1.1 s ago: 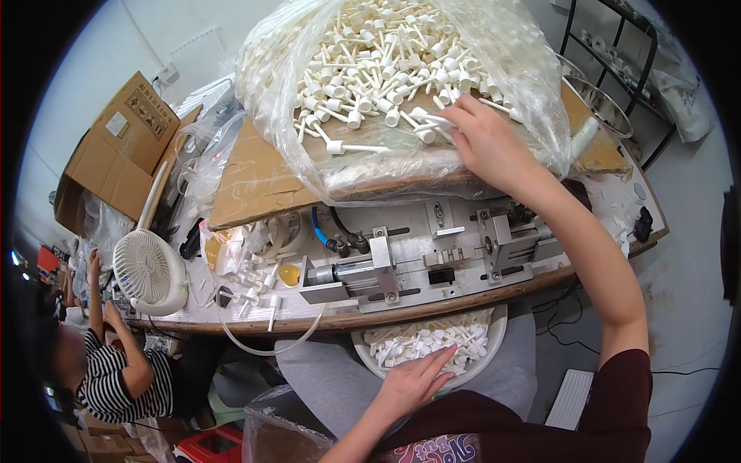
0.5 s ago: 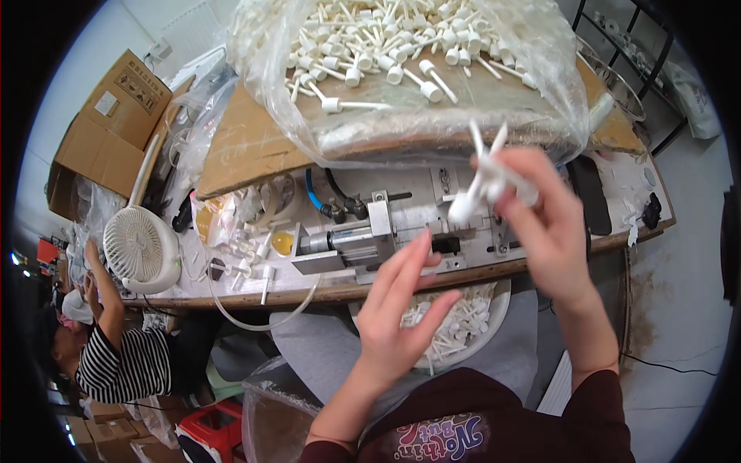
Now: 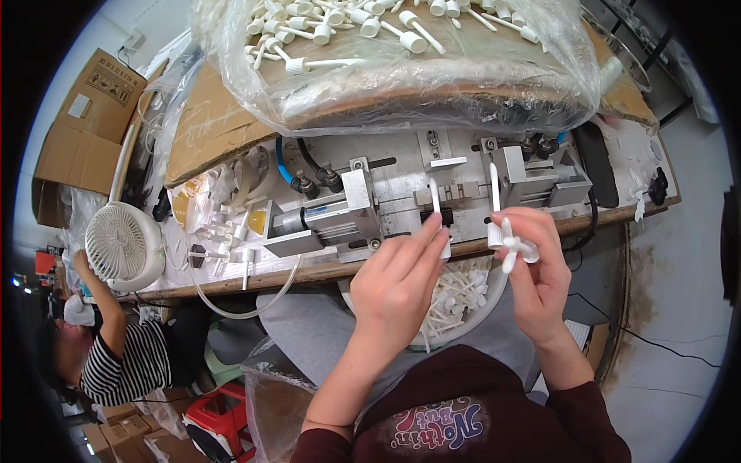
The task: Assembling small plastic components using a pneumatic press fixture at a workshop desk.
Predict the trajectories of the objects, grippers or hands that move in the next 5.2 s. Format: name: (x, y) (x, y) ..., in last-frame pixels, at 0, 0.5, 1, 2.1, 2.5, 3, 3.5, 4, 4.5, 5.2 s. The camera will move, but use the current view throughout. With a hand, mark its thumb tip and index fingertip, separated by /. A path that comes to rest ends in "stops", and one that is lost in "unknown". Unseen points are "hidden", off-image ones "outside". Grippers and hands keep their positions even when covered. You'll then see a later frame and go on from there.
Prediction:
white plastic applicator wand with cap: (439, 214) (433, 196) hidden hidden hidden hidden hidden hidden hidden hidden
white plastic applicator wand with cap: (496, 208) (506, 223) (436, 222) hidden hidden hidden hidden hidden hidden hidden
white plastic applicator wand with cap: hidden hidden (520, 246) (438, 207) (434, 192) (435, 230) hidden hidden hidden hidden
white plastic applicator wand with cap: hidden hidden hidden (509, 240) (508, 270) (469, 294) (433, 195) hidden hidden hidden
white plastic applicator wand with cap: (515, 247) (549, 266) (546, 241) (534, 226) (533, 237) (504, 231) (536, 244) (528, 240) (460, 235) (432, 188)
left hand: (437, 261)/(445, 234) (443, 255)/(445, 224) (447, 268)/(445, 235) (437, 261)/(446, 235) (430, 249)/(429, 245) (470, 293)/(472, 275) (443, 252)/(443, 231) (463, 254)/(450, 224) (468, 280)/(485, 247) (432, 250)/(440, 227)
right hand: (508, 253)/(498, 220) (522, 269)/(519, 239) (511, 262)/(504, 235) (507, 238)/(495, 256) (502, 254)/(506, 278) (475, 243)/(474, 269) (547, 240)/(513, 275) (536, 242)/(503, 270) (513, 248)/(485, 239) (505, 300)/(508, 295)

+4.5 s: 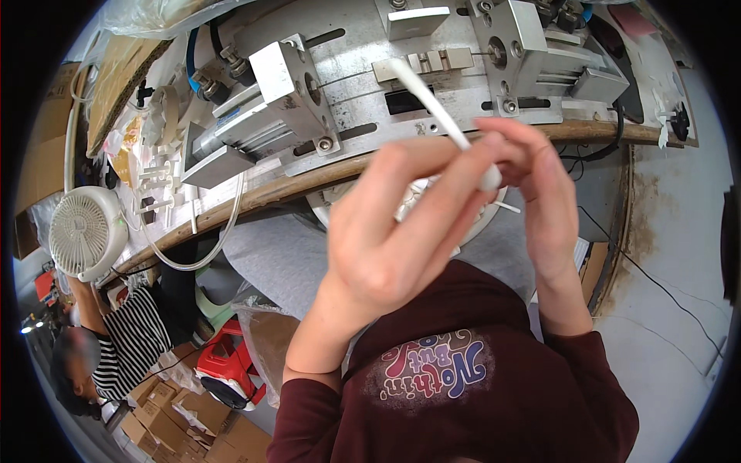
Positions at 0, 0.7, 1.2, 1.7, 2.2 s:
white plastic applicator wand with cap: (448, 124) (402, 63) (413, 90) hidden hidden
white plastic applicator wand with cap: (506, 207) (496, 199) (500, 240) (434, 260) (429, 257)
left hand: (464, 190)/(491, 142) (410, 148)/(418, 115) (481, 225)/(471, 217) (421, 206)/(410, 247) (413, 203)/(403, 244)
right hand: (528, 148)/(485, 133) (507, 210)/(510, 204) (490, 246)/(499, 234) (471, 259)/(478, 235) (456, 273)/(466, 251)

